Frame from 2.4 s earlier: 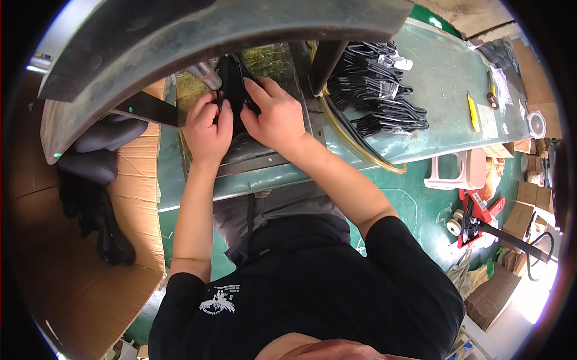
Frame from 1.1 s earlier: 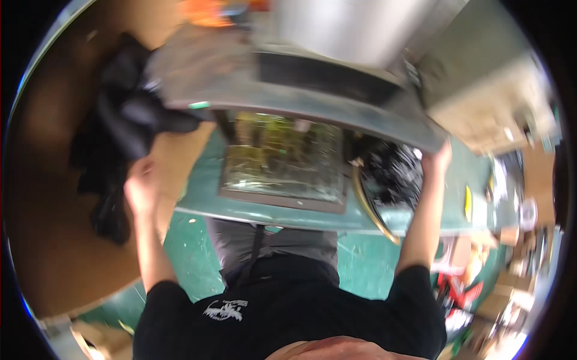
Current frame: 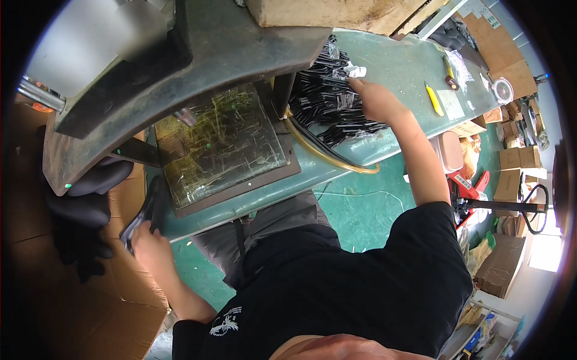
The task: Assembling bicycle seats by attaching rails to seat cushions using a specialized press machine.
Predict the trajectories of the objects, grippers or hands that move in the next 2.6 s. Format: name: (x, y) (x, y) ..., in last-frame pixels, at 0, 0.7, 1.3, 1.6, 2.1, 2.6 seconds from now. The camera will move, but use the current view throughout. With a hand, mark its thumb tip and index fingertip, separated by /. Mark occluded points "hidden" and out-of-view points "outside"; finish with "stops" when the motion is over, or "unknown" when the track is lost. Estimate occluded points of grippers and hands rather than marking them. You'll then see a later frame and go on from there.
black bicycle saddle: (146, 216) (187, 193) (236, 225) (254, 218) (263, 235) (262, 239)
black metal seat rail: hidden hidden (354, 109) (287, 223) (281, 246) (276, 254)
left hand: (152, 234)/(146, 224) (168, 195)/(144, 176) (206, 229)/(203, 217) (228, 225)/(232, 203) (237, 239)/(246, 218) (250, 246)/(255, 224)
right hand: (368, 104)/(350, 83) (359, 88)/(347, 74) (350, 125)/(347, 102) (293, 211)/(290, 207) (287, 232)/(286, 223) (273, 245)/(273, 235)

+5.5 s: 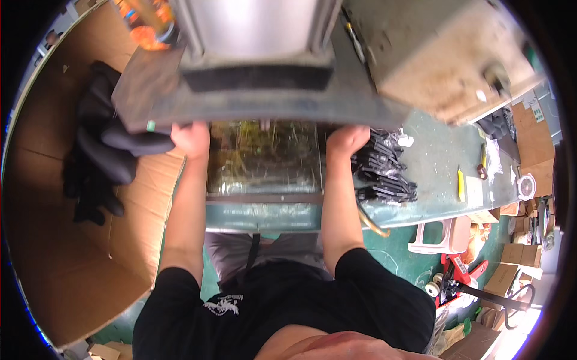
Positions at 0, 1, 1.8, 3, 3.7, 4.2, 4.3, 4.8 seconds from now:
black bicycle saddle: (106, 162) (109, 153) (103, 174) (237, 250) (255, 264) (269, 214) (274, 190) (283, 205)
black metal seat rail: hidden hidden (413, 168) (271, 254) (276, 277) (270, 208) (275, 183) (279, 204)
left hand: (197, 106)/(190, 102) (137, 170)/(113, 176) (107, 186)/(92, 178) (214, 248)/(233, 224) (245, 266)/(260, 243) (241, 212)/(252, 195) (245, 187)/(253, 175) (264, 201)/(250, 205)
right hand: (355, 114)/(352, 107) (403, 163)/(396, 147) (423, 171)/(419, 167) (276, 243)/(270, 233) (280, 271)/(274, 261) (284, 212)/(299, 177) (279, 201)/(301, 165) (281, 200)/(291, 162)

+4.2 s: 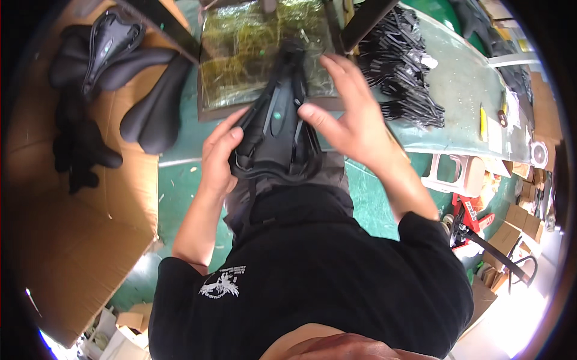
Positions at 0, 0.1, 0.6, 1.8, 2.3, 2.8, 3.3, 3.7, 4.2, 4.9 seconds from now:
black bicycle saddle: (278, 126) (281, 95) (290, 118) (278, 65) (271, 34) (275, 57) (446, 48) hidden hidden hidden
black bicycle saddle: (158, 112) (158, 112) (158, 112) (158, 112) (158, 112) (158, 112) (158, 112) (156, 107) (150, 115) (275, 154)
black metal seat rail: (279, 121) (283, 90) (290, 114) (280, 57) (273, 26) (270, 47) hidden hidden hidden hidden
left hand: (242, 129)/(255, 109) (245, 98)/(255, 86) (270, 113)/(253, 120) (274, 75)/(259, 77) (264, 39)/(254, 38) (246, 62)/(240, 45) (213, 100)/(214, 90) (167, 131)/(164, 109) (154, 141)/(155, 107) (223, 172)/(234, 132)
right hand: (297, 122)/(315, 76) (290, 111)/(315, 66) (293, 107)/(304, 60) (285, 80)/(296, 54) (272, 38)/(291, 25) (313, 54)/(318, 24) (431, 57)/(423, 59) (435, 104)/(432, 73) (442, 111)/(436, 94) (336, 147)/(325, 116)

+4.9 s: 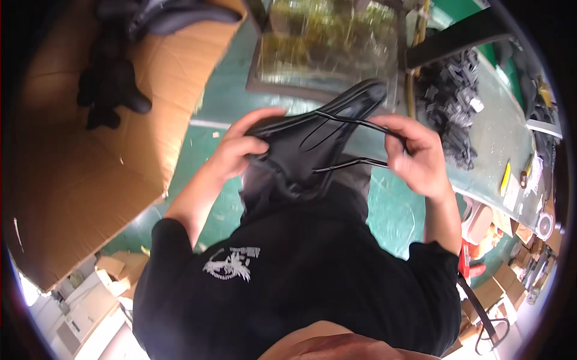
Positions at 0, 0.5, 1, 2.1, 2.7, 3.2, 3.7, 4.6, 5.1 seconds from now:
black bicycle saddle: (307, 144) (318, 164) (319, 164) (331, 83) (341, 33) (338, 48) (501, 93) hidden hidden
black bicycle saddle: (124, 87) (124, 87) (124, 87) (124, 87) (124, 87) (124, 87) (124, 87) (240, 75) (236, 85)
black metal seat rail: (365, 142) (335, 188) (338, 186) (335, 78) (345, 25) (341, 42) hidden hidden hidden
left hand: (257, 151)/(278, 113) (273, 169)/(300, 131) (280, 163)/(303, 137) (288, 72)/(299, 65) (333, 32)/(321, 28) (318, 49)/(317, 29) (185, 59)/(176, 59) (241, 86)/(256, 79) (215, 68)/(210, 41)
right hand: (380, 160)/(378, 127) (347, 178)/(344, 168) (349, 178)/(347, 168) (342, 97)/(372, 64) (342, 37)/(374, 20) (377, 73)/(391, 40) (493, 96)/(488, 91) (468, 160)/(471, 141) (471, 164)/(480, 134)

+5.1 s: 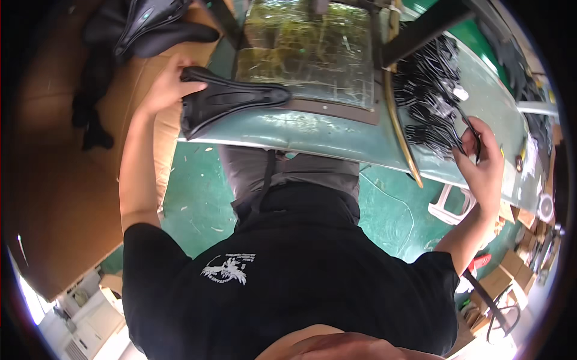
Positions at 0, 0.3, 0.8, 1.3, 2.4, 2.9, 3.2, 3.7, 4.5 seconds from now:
black bicycle saddle: (221, 99) (280, 136) (299, 171) (302, 178) (306, 37) (314, 44) (330, 103) (472, 56) hidden
black metal seat rail: (464, 137) (344, 161) (314, 202) (305, 206) (308, 28) (318, 35) hidden hidden hidden
left hand: (200, 84)/(194, 59) (257, 126)/(257, 108) (271, 164)/(285, 143) (273, 179)/(290, 157) (306, 41)/(294, 42) (303, 49)/(289, 27) (309, 89)/(314, 70) (252, 346)/(274, 350) (113, 120)/(107, 131)
right hand: (455, 151)/(461, 119) (358, 157)/(354, 136) (327, 188)/(324, 175) (317, 198)/(312, 184) (319, 48)/(329, 27) (315, 52)/(351, 30) (372, 89)/(375, 54) (477, 51)/(470, 48) (461, 154)/(460, 132)

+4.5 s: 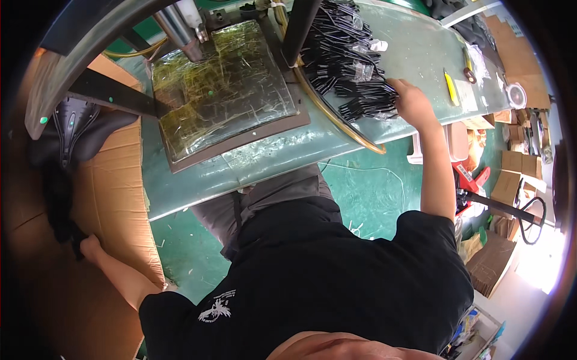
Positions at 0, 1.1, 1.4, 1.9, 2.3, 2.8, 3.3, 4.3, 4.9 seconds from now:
black bicycle saddle: (79, 243) (134, 200) (156, 224) (228, 224) (229, 227) (250, 206) (255, 207) (254, 211) (216, 127)
black metal seat rail: hidden (376, 106) (368, 89) (274, 91) (272, 94) (278, 202) (277, 213) (267, 226) (216, 118)
left hand: (88, 231)/(89, 243) (114, 204)/(108, 196) (127, 237)/(126, 216) (199, 231)/(204, 205) (191, 241)/(206, 212) (219, 204)/(228, 184) (219, 216)/(230, 186) (236, 217)/(246, 190) (181, 135)/(186, 125)
right hand: (400, 101)/(389, 81) (371, 123)/(375, 109) (362, 98)/(369, 86) (279, 115)/(294, 94) (277, 118)/(292, 92) (283, 187)/(273, 182) (282, 201)/(273, 194) (269, 214)/(258, 208) (230, 133)/(230, 96)

